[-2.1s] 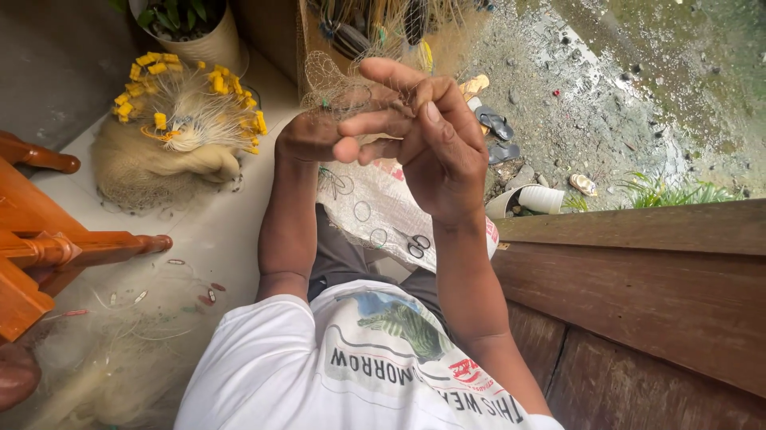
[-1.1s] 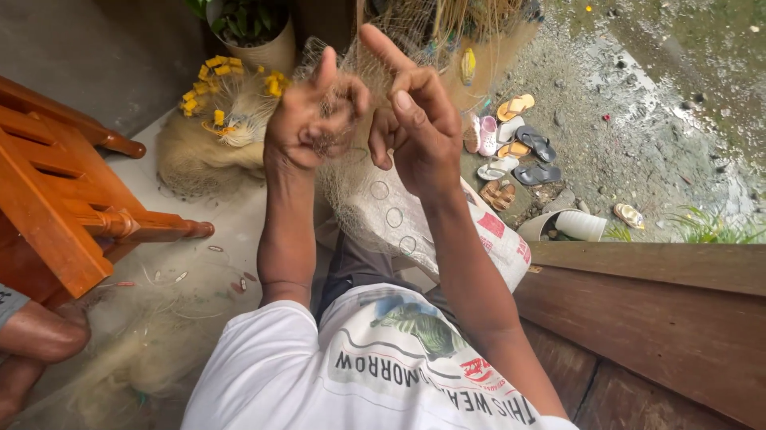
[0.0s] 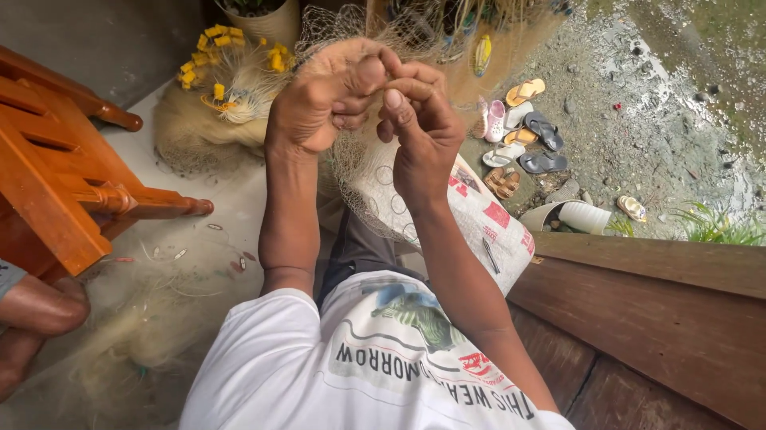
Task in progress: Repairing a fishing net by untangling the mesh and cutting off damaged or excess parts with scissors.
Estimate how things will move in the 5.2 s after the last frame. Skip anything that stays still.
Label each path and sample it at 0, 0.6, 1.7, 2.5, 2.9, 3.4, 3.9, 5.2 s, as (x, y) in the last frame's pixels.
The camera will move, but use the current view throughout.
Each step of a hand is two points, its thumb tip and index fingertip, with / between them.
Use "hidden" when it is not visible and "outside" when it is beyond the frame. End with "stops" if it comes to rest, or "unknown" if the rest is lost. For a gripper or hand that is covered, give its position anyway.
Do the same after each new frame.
tan mesh fishing net: (383, 42) (376, 59) (402, 98) (391, 104) (410, 101) (410, 82) (438, 78) (466, 62)
left hand: (377, 64)/(392, 69) (382, 88)/(384, 85) (396, 83)/(388, 84) (380, 89)/(380, 89) (386, 82)/(384, 87) (384, 87)/(387, 88) (377, 73)/(375, 70) (413, 90)/(410, 90)
right hand: (392, 95)/(388, 91) (399, 103)/(403, 87) (491, 105)/(484, 106) (460, 110)/(463, 114) (527, 94)/(512, 89) (536, 157)/(522, 151) (511, 63)/(516, 63) outside

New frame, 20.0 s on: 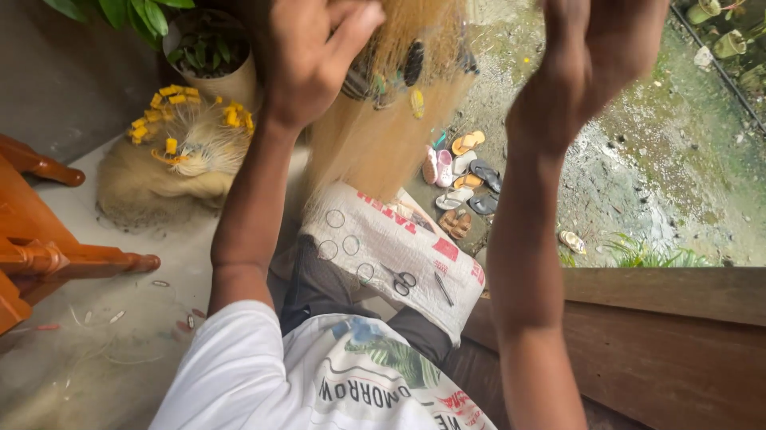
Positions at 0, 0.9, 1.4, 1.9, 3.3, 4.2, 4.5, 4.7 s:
tan mesh fishing net: hidden (367, 144) (369, 133) (359, 161) (370, 169) (351, 178) (346, 184) (320, 203)

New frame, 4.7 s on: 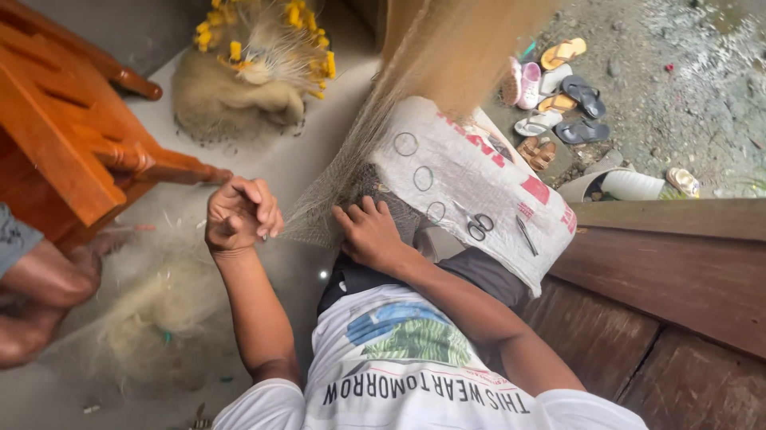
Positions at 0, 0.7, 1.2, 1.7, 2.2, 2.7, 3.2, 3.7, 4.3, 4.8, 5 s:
tan mesh fishing net: (401, 90) (419, 88) (332, 188) (328, 142) (329, 139) (405, 107) (407, 116) (430, 97) (433, 90) (435, 75) (419, 71)
left hand: (240, 223)/(262, 198) (333, 226)/(342, 216) (352, 205)/(369, 216) (364, 250)/(353, 253) (363, 201)/(374, 184) (343, 145)/(345, 143) (343, 178)/(364, 168) (323, 158)/(360, 137) (330, 102)/(339, 112) (364, 186)/(347, 103) (305, 202)/(314, 103)
right hand: (346, 243)/(338, 211) (296, 303)/(280, 295) (338, 173)/(327, 171) (346, 74)/(354, 111) (325, 152)/(310, 126) (353, 251)/(334, 230) (344, 280)/(335, 274) (466, 170)/(502, 125) (329, 253)/(338, 198) (341, 139)/(348, 155) (337, 177)/(340, 188)

